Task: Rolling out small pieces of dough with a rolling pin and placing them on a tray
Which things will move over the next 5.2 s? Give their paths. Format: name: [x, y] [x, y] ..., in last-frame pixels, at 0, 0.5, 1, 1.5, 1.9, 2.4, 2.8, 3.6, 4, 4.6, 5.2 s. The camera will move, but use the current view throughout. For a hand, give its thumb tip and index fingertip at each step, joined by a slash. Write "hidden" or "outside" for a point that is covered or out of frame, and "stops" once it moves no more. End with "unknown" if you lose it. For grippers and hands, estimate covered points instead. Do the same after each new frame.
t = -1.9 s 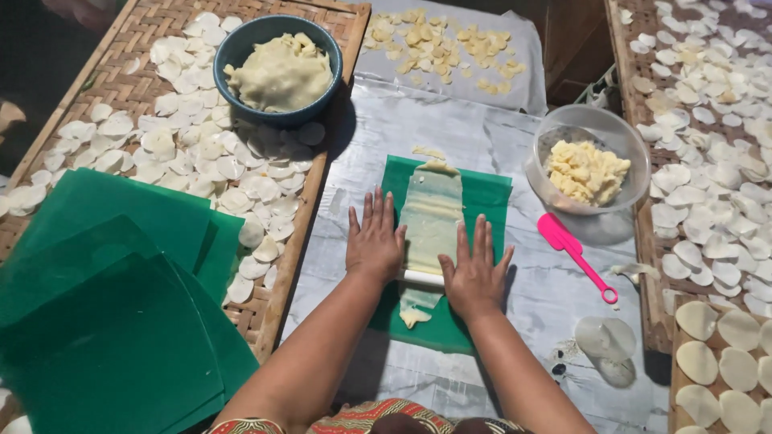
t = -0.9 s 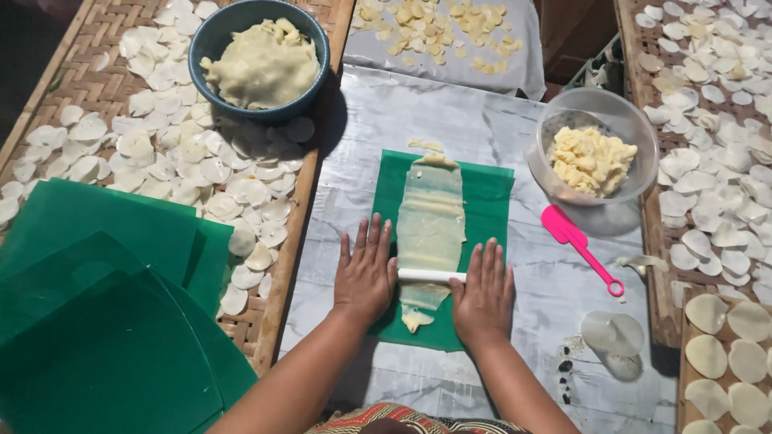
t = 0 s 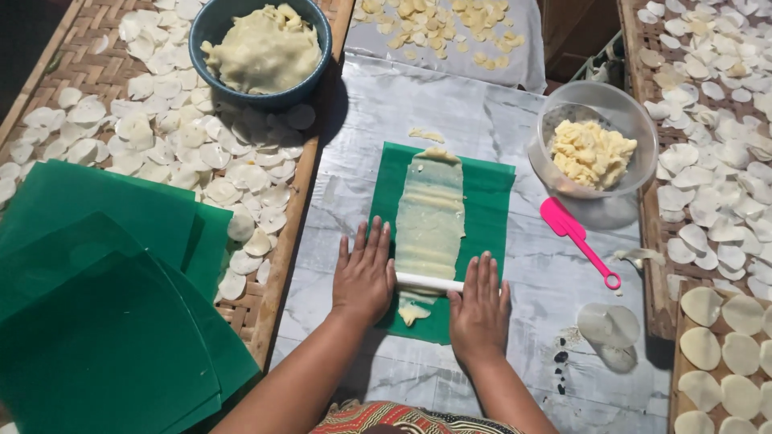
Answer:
white rolling pin: [426, 282] [412, 275] [416, 292] [436, 302] [428, 301] [426, 314] [433, 273] [418, 289] [422, 292] [427, 299] [428, 325]
left hand: [392, 262]/[385, 226] [400, 349]/[390, 272] [401, 300]/[388, 246] [394, 273]/[385, 233] [397, 258]/[381, 218] [411, 319]/[398, 283] [410, 343]/[410, 313] [356, 253]/[359, 224] [393, 265]/[388, 230] [393, 275]/[383, 242] [390, 315]/[380, 276]
right hand: [451, 292]/[475, 259] [457, 293]/[453, 278] [458, 308]/[449, 292] [445, 331]/[463, 287] [454, 284]/[471, 254] [452, 328]/[452, 312] [473, 315]/[468, 305] [458, 308]/[453, 291] [441, 313]/[457, 271] [450, 308]/[468, 274] [459, 341]/[465, 309]

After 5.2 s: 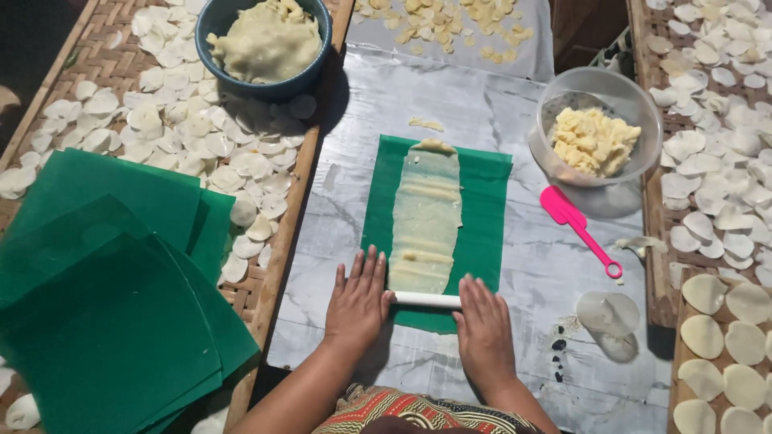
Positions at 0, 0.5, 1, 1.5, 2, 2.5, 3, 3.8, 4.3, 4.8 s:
white rolling pin: [425, 300] [424, 263] [423, 230] [431, 275] [423, 229] [421, 204] [421, 174] [419, 142] stops
flattened strip of dough: [426, 218] [424, 210] [424, 210] [427, 214] [424, 211] stops
left hand: [389, 291]/[379, 254] [389, 240]/[377, 210] [394, 175]/[384, 145] [385, 277]/[377, 240] [397, 199]/[389, 169] [393, 198]/[383, 164] [402, 120]/[389, 90] [400, 91]/[386, 71] stops
right hand: [455, 316]/[461, 285] [440, 272]/[461, 237] [444, 190]/[466, 162] [445, 302]/[464, 264] [440, 209]/[460, 180] [437, 211]/[458, 180] [443, 144]/[467, 119] [427, 133]/[431, 124] [428, 129]/[430, 122] [435, 128]/[436, 123]

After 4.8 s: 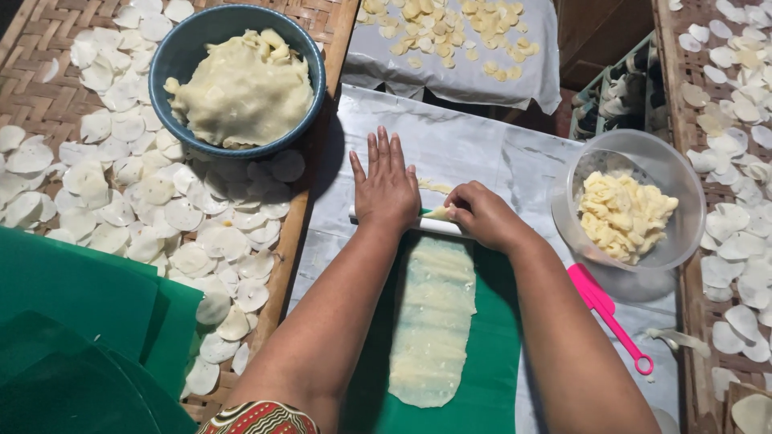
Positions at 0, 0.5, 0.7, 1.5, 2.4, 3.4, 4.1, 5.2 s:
white rolling pin: [431, 224] [432, 221] [432, 220] [437, 248] [435, 277] [451, 232] [439, 399] [425, 407]
flattened strip of dough: [434, 307] [434, 307] [434, 307] [438, 324] [433, 342] [437, 338] [438, 341] [437, 348]
left hand: [411, 165]/[394, 137] [411, 155]/[394, 128] [412, 152]/[394, 126] [411, 199]/[392, 165] [388, 278]/[393, 261] [420, 203]/[403, 198] [393, 393]/[407, 376] [395, 385]/[384, 339]
right hand: [449, 215]/[450, 206] [453, 215]/[454, 203] [451, 213]/[453, 209] [458, 416]/[439, 401] [493, 304]/[486, 284] [538, 407]/[527, 383] [477, 423]/[478, 378] [450, 396]/[475, 356]

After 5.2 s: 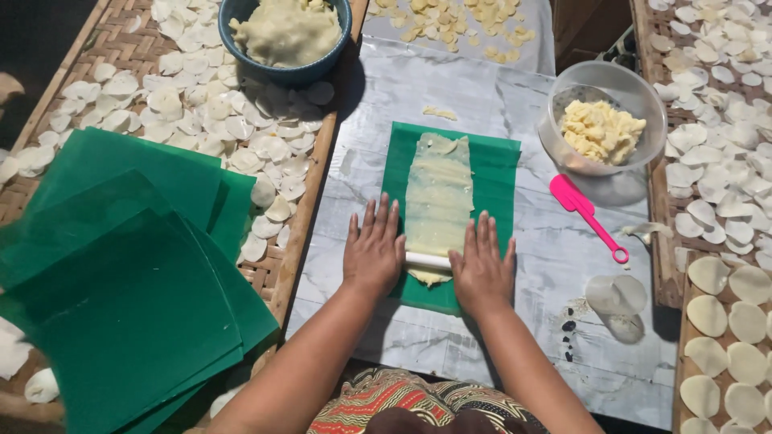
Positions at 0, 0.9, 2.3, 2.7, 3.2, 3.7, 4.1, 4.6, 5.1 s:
white rolling pin: [428, 260] [426, 263] [445, 249] [437, 264] [435, 263] [436, 266] [431, 268] [430, 270] [427, 284]
flattened strip of dough: [438, 207] [438, 211] [441, 218] [437, 218] [439, 217] [439, 217] [437, 219] [440, 218] [435, 226]
left hand: [404, 237]/[394, 205] [393, 225]/[382, 193] [416, 190]/[403, 158] [403, 235]/[397, 198] [407, 224]/[398, 193] [402, 231]/[390, 198] [400, 236]/[391, 200] [395, 250]/[386, 213] [397, 268]/[388, 235]
right hand: [449, 253]/[470, 222] [454, 244]/[476, 216] [486, 216]/[499, 196] [470, 253]/[487, 226] [455, 255]/[475, 265] [470, 256]/[477, 244] [466, 259]/[483, 227] [455, 267]/[477, 237] [451, 285]/[475, 253]

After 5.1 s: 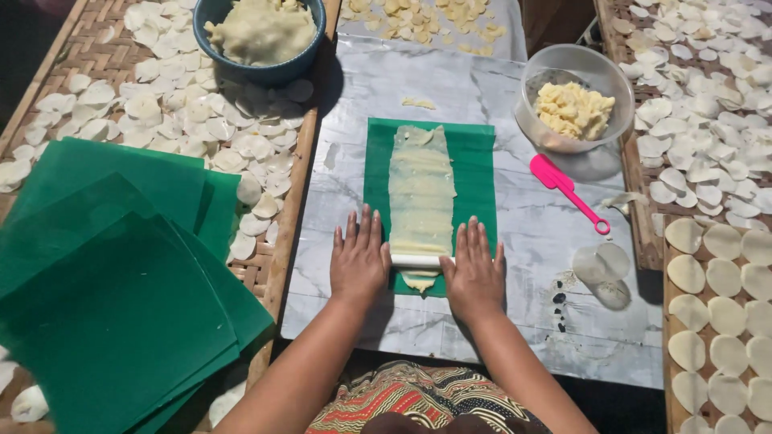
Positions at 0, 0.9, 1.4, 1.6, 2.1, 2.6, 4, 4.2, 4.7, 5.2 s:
white rolling pin: [417, 262] [421, 236] [422, 250] [419, 249] [419, 272] [417, 231] [429, 260] [423, 260] [420, 275] [424, 239]
left hand: [387, 247]/[376, 217] [389, 197]/[379, 169] [386, 214]/[368, 179] [385, 209]/[367, 177] [381, 266]/[372, 232] [418, 285]/[417, 272] [388, 236]/[374, 198] [387, 226]/[374, 188] [386, 256]/[376, 220] [390, 202]/[380, 171]
right hand: [441, 261]/[462, 228] [448, 231]/[456, 220] [451, 224]/[470, 206] [448, 225]/[462, 202] [447, 281]/[458, 251] [461, 266]/[454, 260] [443, 277]/[461, 240] [440, 266]/[459, 233] [455, 288]/[449, 268] [438, 247]/[460, 214]

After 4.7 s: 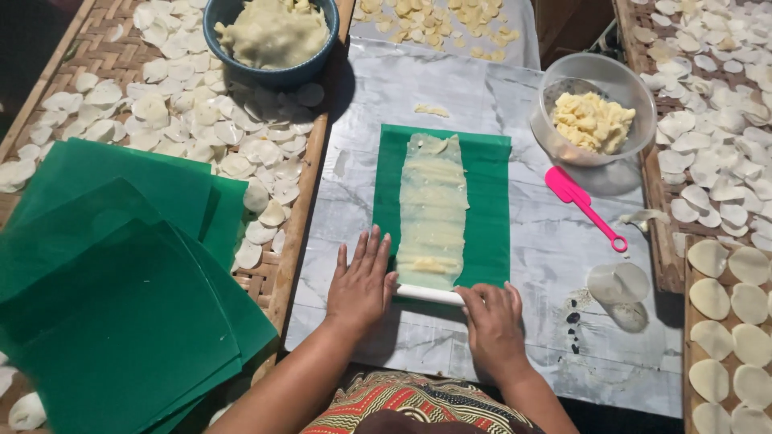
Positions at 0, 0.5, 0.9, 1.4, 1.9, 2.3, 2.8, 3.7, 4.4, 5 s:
white rolling pin: [429, 294] [434, 256] [429, 264] [423, 280] [425, 287] [429, 301] [431, 278] [428, 232] [414, 202] [415, 164]
left hand: [394, 273]/[385, 235] [399, 216]/[389, 183] [393, 227]/[382, 188] [385, 251]/[378, 212] [389, 244]/[373, 206] [388, 295]/[378, 254] [396, 263]/[388, 226] [402, 194]/[392, 159] [397, 181]/[389, 147] [405, 112]/[394, 86]
right hand: [466, 309]/[461, 288] [449, 264]/[472, 230] [454, 260]/[466, 239] [455, 274]/[472, 242] [464, 261]/[478, 234] [455, 313]/[466, 278] [461, 297]/[467, 266] [450, 218]/[468, 189] [443, 194]/[461, 163] [439, 129]/[458, 99]

